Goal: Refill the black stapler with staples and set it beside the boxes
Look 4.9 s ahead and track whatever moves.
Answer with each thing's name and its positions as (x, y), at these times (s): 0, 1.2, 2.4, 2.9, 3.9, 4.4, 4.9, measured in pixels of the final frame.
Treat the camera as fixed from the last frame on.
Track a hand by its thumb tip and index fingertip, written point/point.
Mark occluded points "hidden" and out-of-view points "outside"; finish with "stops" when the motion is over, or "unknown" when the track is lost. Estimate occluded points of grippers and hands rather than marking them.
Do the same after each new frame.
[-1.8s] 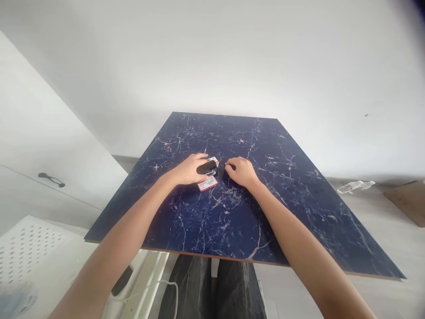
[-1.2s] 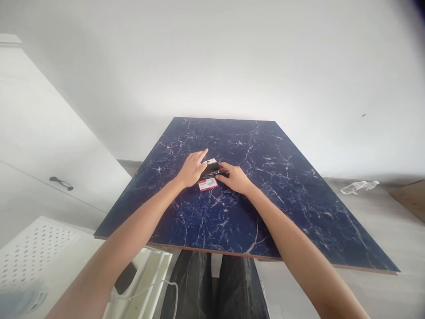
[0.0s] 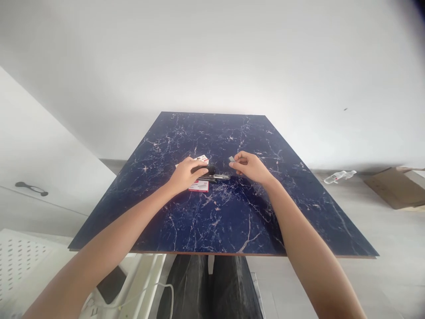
silver strip of staples: (231, 159) (223, 163) (218, 171) (218, 175) (219, 173) (220, 176) (222, 171)
left hand: (206, 168)/(207, 165) (206, 168)/(207, 166) (205, 168)/(208, 167) (205, 169)/(208, 167) (216, 180)/(220, 176) (216, 180)/(218, 180) (209, 172)/(209, 174)
right hand: (230, 164)/(235, 162) (223, 162)/(223, 165) (223, 170)/(218, 171) (223, 175)/(221, 177) (220, 174)/(216, 172) (220, 183)/(215, 176) (225, 174)/(227, 170)

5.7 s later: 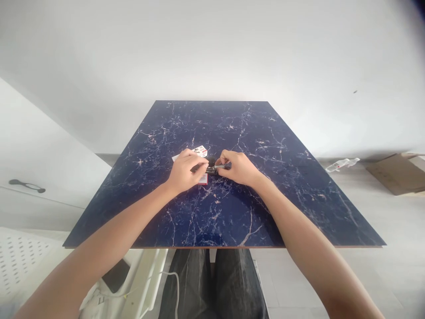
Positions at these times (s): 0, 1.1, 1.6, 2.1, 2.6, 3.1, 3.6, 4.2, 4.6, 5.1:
black stapler with orange button: (207, 166) (207, 166) (203, 164) (202, 164) (199, 163) (199, 164) (199, 161) (210, 159) (219, 164) (221, 164)
red and white staple box: (202, 180) (202, 180) (202, 180) (202, 180) (202, 180) (202, 180) (202, 180) (202, 180) (236, 198) (219, 183)
left hand: (206, 163)/(207, 165) (206, 164)/(208, 165) (198, 155)/(202, 160) (203, 170)/(205, 158) (195, 171)/(198, 155) (193, 171)/(199, 152) (194, 170)/(198, 161) (212, 172)/(210, 154) (218, 200)/(223, 190) (218, 196)/(219, 175)
right hand: (221, 169)/(226, 165) (231, 161)/(238, 162) (228, 168)/(232, 170) (228, 168)/(229, 170) (227, 167)/(222, 165) (218, 166)/(217, 163) (215, 165)/(218, 164) (229, 153)/(226, 155) (230, 154)/(227, 156) (228, 157)/(225, 161)

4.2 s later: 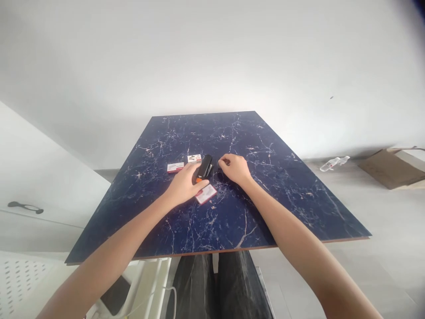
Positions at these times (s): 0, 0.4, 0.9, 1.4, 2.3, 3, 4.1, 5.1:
black stapler with orange button: (205, 167) (213, 172) (215, 171) (214, 176) stops
red and white staple box: (206, 194) (221, 203) (209, 189) (206, 186) (205, 193) stops
red and white staple box: (175, 167) (175, 167) (175, 167) (175, 167) (187, 163) (204, 177) (205, 187) (205, 187)
small white printed box: (194, 159) (194, 159) (194, 159) (194, 159) (194, 159) (194, 159) (201, 164) (201, 171)
left hand: (206, 179)/(204, 162) (213, 205)/(218, 195) (213, 201)/(213, 182) (208, 198)/(208, 180) (184, 178)/(189, 164) (203, 188)/(205, 164) (200, 168)/(205, 163) (199, 179)/(203, 159)
right hand: (221, 161)/(219, 162) (223, 161)/(220, 163) (220, 164)/(219, 168) (219, 173)/(222, 178) (220, 173)/(223, 179) (220, 172)/(220, 175) (219, 171)/(219, 174) (220, 167)/(222, 172)

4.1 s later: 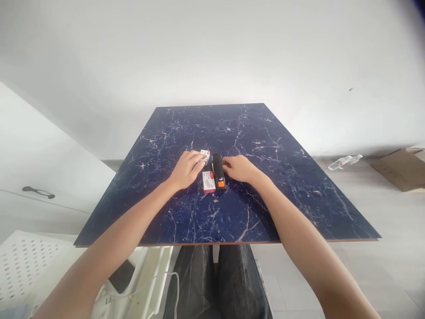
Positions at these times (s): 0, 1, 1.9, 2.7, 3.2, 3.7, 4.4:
black stapler with orange button: (218, 171) (218, 171) (219, 169) (275, 136) (306, 134) stops
red and white staple box: (209, 190) (209, 190) (211, 187) (266, 148) (279, 150) (294, 151) (294, 151)
red and white staple box: (209, 180) (209, 180) (210, 178) (264, 144) (276, 144) (293, 145) (293, 145)
small white printed box: (205, 156) (205, 164) (208, 163) (258, 135) (284, 137) stops
left hand: (203, 160)/(208, 156) (202, 171)/(207, 151) (208, 193)/(207, 153) (264, 157)/(262, 135) (285, 154)/(286, 128) (263, 163)/(255, 170) (268, 171)/(258, 176)
right hand: (223, 164)/(223, 167) (224, 161)/(226, 166) (226, 193)/(219, 175) (266, 151)/(276, 132) (288, 139)/(316, 131) (271, 137)/(264, 129) (262, 142)/(254, 142)

